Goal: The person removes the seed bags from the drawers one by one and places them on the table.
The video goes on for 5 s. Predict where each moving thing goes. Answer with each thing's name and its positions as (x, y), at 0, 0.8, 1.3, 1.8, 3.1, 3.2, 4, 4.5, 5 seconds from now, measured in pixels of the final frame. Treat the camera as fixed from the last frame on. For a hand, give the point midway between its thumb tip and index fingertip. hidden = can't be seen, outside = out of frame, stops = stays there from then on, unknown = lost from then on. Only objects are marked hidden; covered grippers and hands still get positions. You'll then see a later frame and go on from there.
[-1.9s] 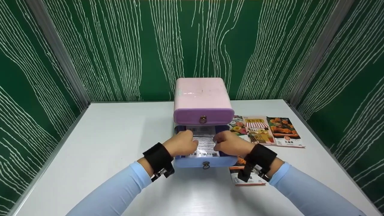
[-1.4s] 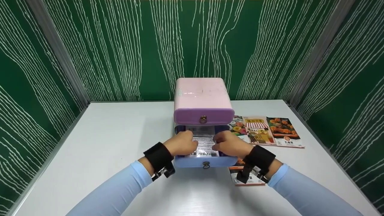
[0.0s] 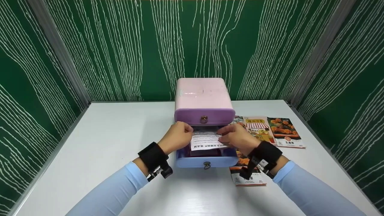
green gourd seed bag: (207, 139) (214, 139) (216, 130) (214, 121) (237, 116) (245, 116) (265, 121) (269, 140) (272, 154)
left hand: (199, 134) (209, 135) (209, 130) (211, 125) (204, 114) (201, 111) (196, 107) stops
right hand: (225, 135) (230, 136) (237, 128) (231, 129) (245, 114) (251, 113) (272, 120) (278, 134) (282, 147)

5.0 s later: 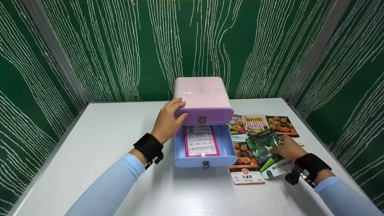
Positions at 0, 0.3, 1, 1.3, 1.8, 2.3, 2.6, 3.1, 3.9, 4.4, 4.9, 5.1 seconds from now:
green gourd seed bag: (270, 154) (270, 156) (267, 161) (267, 161) (269, 174) stops
left hand: (194, 108) (194, 108) (194, 108) (194, 107) (195, 108) (188, 104) (196, 117) (197, 135) (200, 143) (197, 140) (195, 134) (198, 134)
right hand: (281, 145) (283, 149) (281, 158) (280, 158) (266, 139) (247, 127) (241, 126) (227, 130) (217, 142) (219, 137) (223, 136) (225, 134)

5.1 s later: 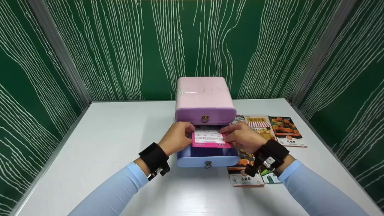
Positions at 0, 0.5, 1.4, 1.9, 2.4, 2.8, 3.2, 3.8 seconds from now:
pink aster flower seed bag: (209, 137) (214, 139) (213, 125) (214, 124) (219, 122) (235, 119) (247, 122) (263, 128)
left hand: (200, 134) (210, 132) (209, 125) (213, 120) (212, 118) (206, 108) (206, 105) (202, 108)
right hand: (228, 135) (232, 137) (232, 132) (229, 122) (233, 119) (247, 115) (259, 117) (272, 122)

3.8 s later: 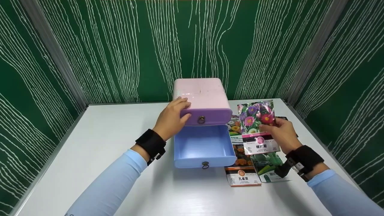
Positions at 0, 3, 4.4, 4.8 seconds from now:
pink aster flower seed bag: (259, 127) (292, 157) (295, 156) (295, 156)
right hand: (268, 121) (305, 152) (246, 135) (231, 150)

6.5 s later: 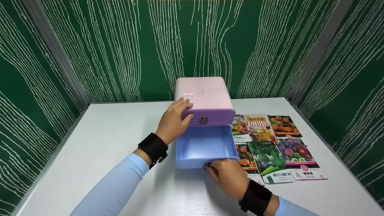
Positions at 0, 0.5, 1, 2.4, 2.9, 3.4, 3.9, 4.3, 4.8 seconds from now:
blue drawer: (206, 149) (206, 144) (204, 138) (203, 131) stops
purple drawer: hidden hidden hidden (197, 144) (197, 144) (197, 144) (199, 146) (200, 150) (202, 157)
left hand: (200, 109) (200, 109) (200, 109) (193, 108) (190, 118) (192, 121) stops
right hand: (218, 169) (217, 156) (215, 144) (214, 143) (212, 148) (210, 148) (213, 150) (214, 158) (215, 170)

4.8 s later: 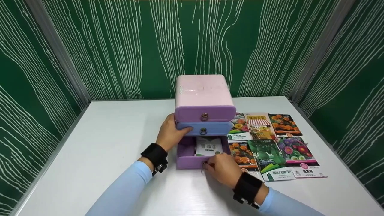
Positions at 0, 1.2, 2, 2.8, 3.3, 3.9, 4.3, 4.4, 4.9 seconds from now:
purple drawer: (202, 155) (204, 161) (205, 167) stops
small white and green seed bag: (209, 146) (209, 146) (209, 146) (209, 154) (209, 153) (206, 154) (204, 154) stops
left hand: (193, 120) (189, 124) (192, 139) (208, 148) (208, 150) (208, 147) (208, 149) (206, 147) (203, 146)
right hand: (216, 168) (221, 178) (225, 141) (222, 146) (219, 149) stops

